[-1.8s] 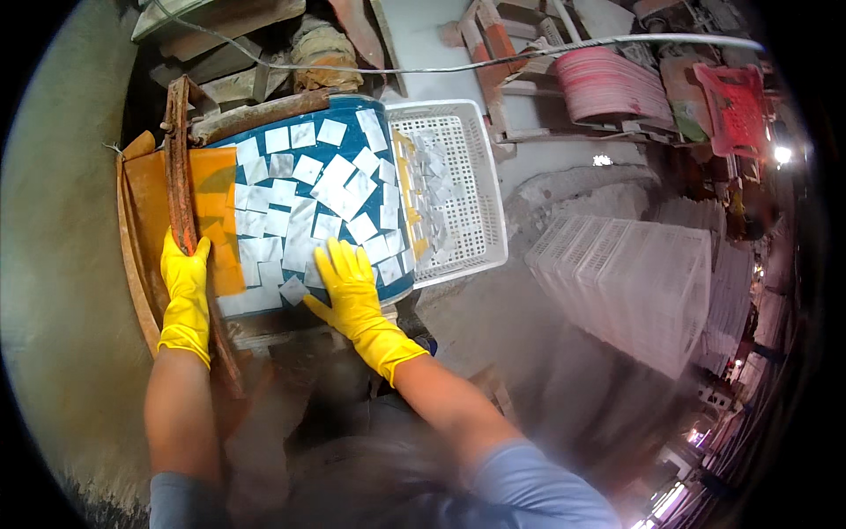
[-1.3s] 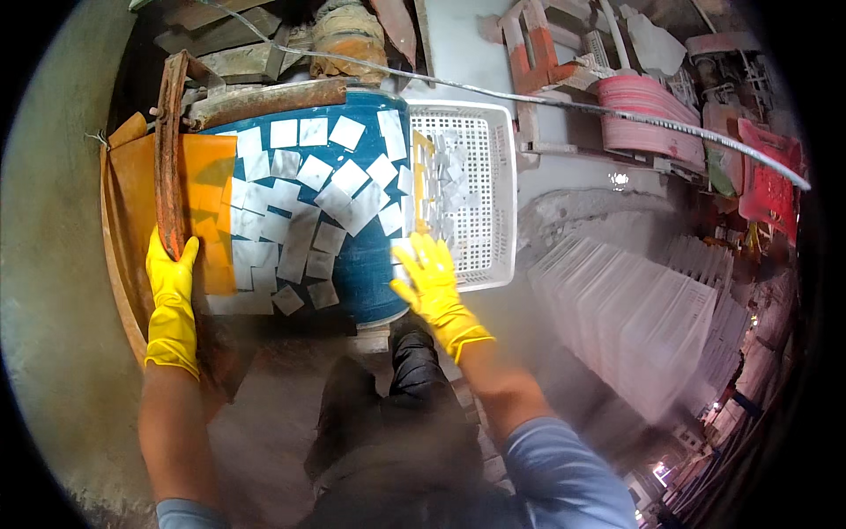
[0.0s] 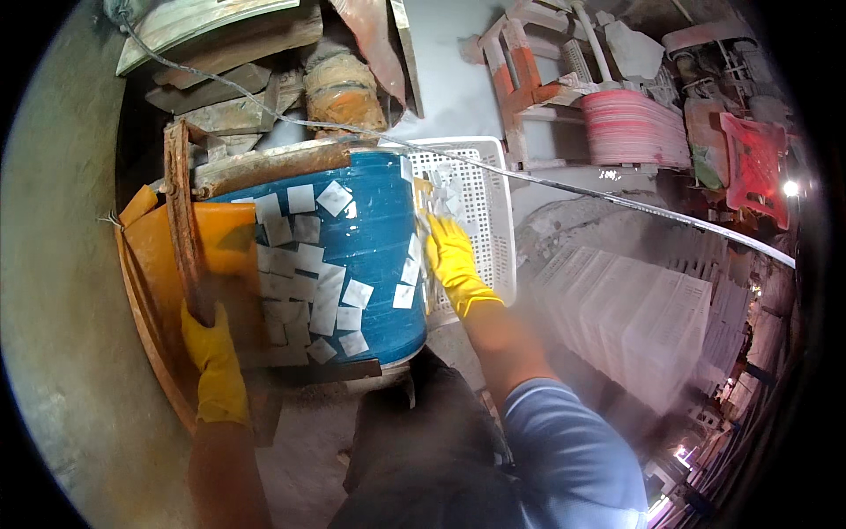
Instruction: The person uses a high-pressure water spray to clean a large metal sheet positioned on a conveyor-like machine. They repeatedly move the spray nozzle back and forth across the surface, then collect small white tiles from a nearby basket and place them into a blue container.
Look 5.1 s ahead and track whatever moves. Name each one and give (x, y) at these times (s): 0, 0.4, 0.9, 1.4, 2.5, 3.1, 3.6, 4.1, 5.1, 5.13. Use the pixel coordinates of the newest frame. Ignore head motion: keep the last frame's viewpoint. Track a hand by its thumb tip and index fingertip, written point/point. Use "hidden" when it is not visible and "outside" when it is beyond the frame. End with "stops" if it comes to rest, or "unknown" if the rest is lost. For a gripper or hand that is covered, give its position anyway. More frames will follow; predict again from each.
grey handheld blower with long taped nozzle: (122, 11) (122, 11) (122, 11) (122, 11) hidden outside (151, 23) (330, 430) (381, 526) (380, 526)
bunch of small white tiles: (440, 212) (445, 216) (450, 218) (457, 242) stops
left hand: (217, 302)/(190, 294) (215, 305)/(191, 296) (215, 304)/(188, 297) (211, 308)/(188, 299) (220, 308)/(189, 300) (230, 304)/(198, 299) (223, 306)/(193, 300) (223, 299)/(193, 296) (229, 328)/(201, 321) (228, 328)/(202, 321)
right hand: (430, 239)/(433, 217) (405, 180)/(418, 157) (422, 227)/(436, 216) (405, 246)/(417, 225) (395, 235)/(411, 214) outside outside (475, 382)/(458, 365) (461, 474)/(481, 458) (459, 474)/(480, 458)

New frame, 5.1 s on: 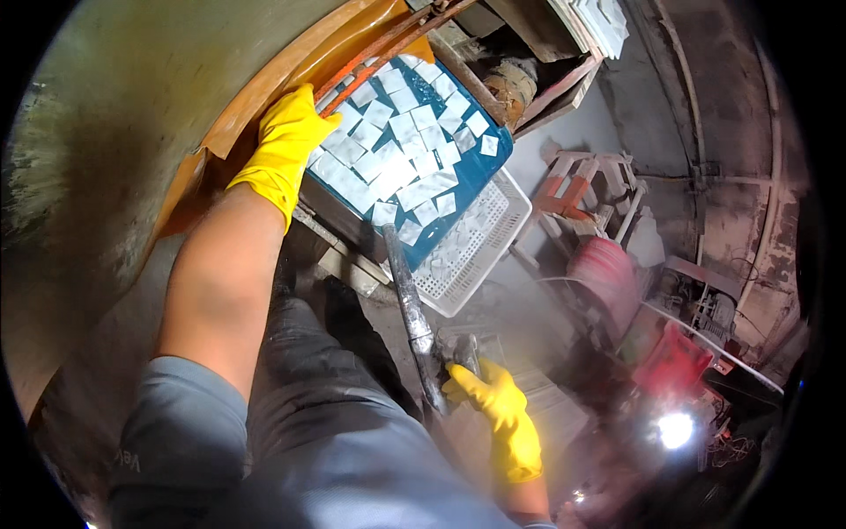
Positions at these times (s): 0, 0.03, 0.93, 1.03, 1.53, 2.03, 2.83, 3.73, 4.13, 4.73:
grey handheld blower with long taped nozzle: (436, 354) (435, 354) (422, 332) (421, 332) (416, 338) (410, 341) (400, 334) (386, 318) (380, 309) (373, 298)
right hand: (454, 368)/(456, 371) (453, 367)/(455, 371) (446, 345)/(453, 354) (446, 345)/(452, 354) (448, 349)/(447, 358) (444, 351)/(444, 359) (436, 347)/(441, 355) (427, 336)/(432, 341) (422, 327)/(425, 332) (415, 317)/(421, 322)

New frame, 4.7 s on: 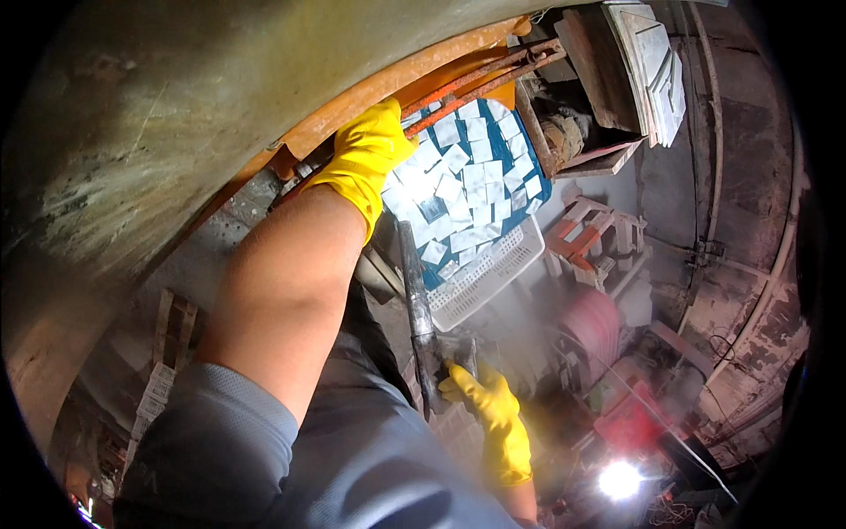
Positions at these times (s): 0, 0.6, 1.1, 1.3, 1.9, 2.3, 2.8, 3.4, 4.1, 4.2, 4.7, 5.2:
grey handheld blower with long taped nozzle: (436, 354) (431, 353) (416, 369) (396, 375) (385, 373) (394, 360) (431, 327) (457, 309) (538, 285) (587, 263) (679, 24) (674, 6)
left hand: (414, 138)/(389, 113) (410, 134)/(386, 107) (399, 127)/(376, 97) (395, 123)/(375, 97) (417, 90)/(404, 67) (411, 91)/(402, 69) (402, 84)/(390, 55) (398, 88)/(387, 59) (401, 98)/(391, 71) (398, 103)/(387, 71) (413, 104)/(396, 66) (405, 105)/(393, 67)
right hand: (457, 367)/(453, 364) (444, 370)/(443, 373) (421, 387)/(415, 388) (395, 394)/(394, 393) (393, 377)/(379, 376) (402, 363)/(387, 366) (440, 324)/(422, 333) (460, 305)/(451, 318) (537, 287)/(536, 290) (586, 270)/(589, 273) (714, 50)/(701, 40) (547, 201)/(554, 203)

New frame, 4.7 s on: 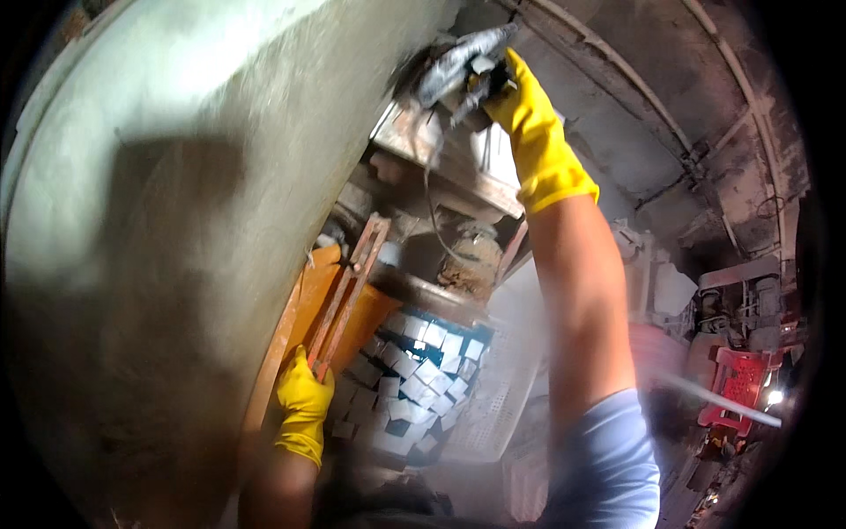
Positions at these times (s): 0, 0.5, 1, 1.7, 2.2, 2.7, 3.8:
grey handheld blower with long taped nozzle: (463, 73) (440, 61) (440, 61) (440, 61) (440, 61) (440, 61) hidden
left hand: (327, 369)/(299, 348) (323, 372)/(297, 350) (313, 358)/(287, 334) (327, 387)/(290, 365) outside outside (159, 505)/(158, 498)
right hand: (513, 53)/(495, 57) (478, 354)/(491, 341) (422, 419)/(453, 421) (423, 433)/(444, 425) (399, 459)/(412, 441) (352, 509)/(349, 492) (88, 388)/(67, 361)

